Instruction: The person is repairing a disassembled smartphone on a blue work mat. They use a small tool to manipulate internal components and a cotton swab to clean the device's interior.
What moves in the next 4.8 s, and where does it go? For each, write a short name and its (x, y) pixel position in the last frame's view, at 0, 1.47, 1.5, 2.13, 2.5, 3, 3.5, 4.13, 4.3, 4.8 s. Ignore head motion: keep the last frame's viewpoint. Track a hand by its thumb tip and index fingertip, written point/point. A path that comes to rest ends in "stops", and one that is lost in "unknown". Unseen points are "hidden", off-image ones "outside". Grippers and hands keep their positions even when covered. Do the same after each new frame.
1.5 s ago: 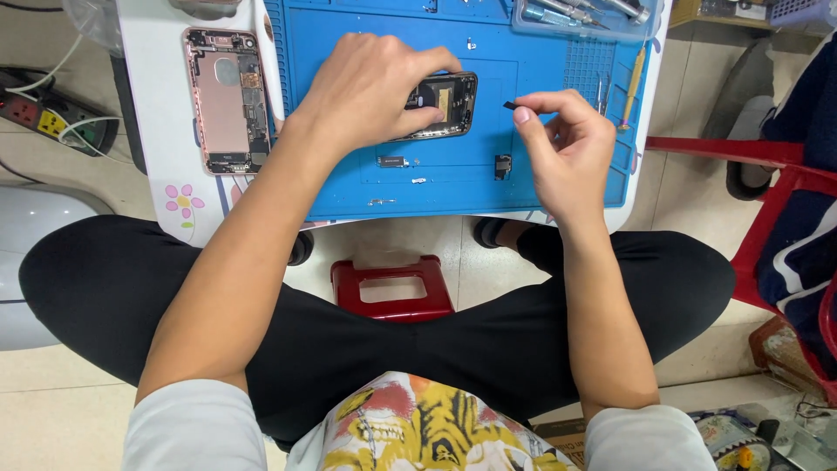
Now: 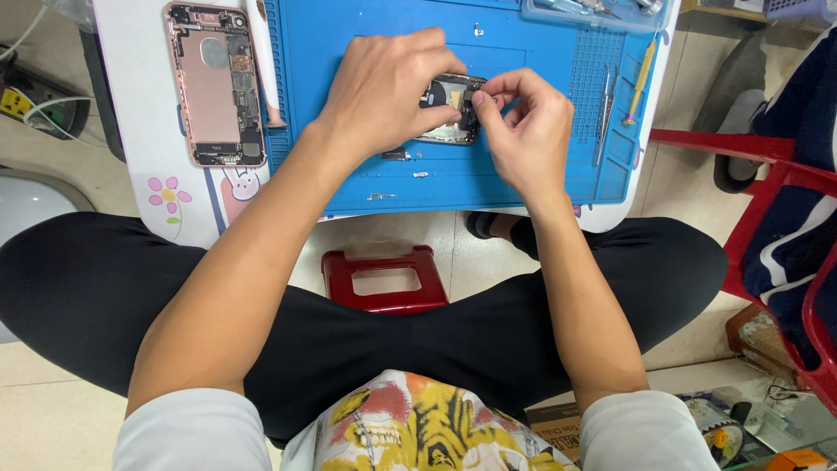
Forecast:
small black plastic piece: (476, 99) (478, 86) (478, 84) (469, 82) hidden hidden hidden hidden hidden hidden
right hand: (480, 94)/(483, 97) (489, 81)/(487, 65) (486, 82)/(486, 63) (475, 75)/(475, 71) (476, 73)/(476, 71) (474, 75)/(475, 71) (479, 77)/(483, 71) (480, 79)/(483, 73) stops

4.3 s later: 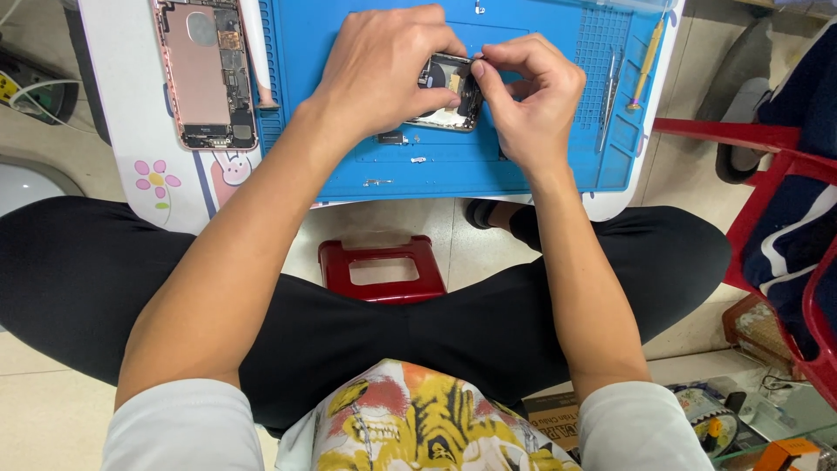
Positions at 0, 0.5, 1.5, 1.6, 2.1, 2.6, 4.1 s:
right hand: (481, 58)/(483, 55) (482, 61)/(483, 57) (485, 62)/(489, 57) (483, 63)/(487, 58) (484, 64)/(487, 59) (485, 69)/(490, 66) (484, 77)/(488, 77)

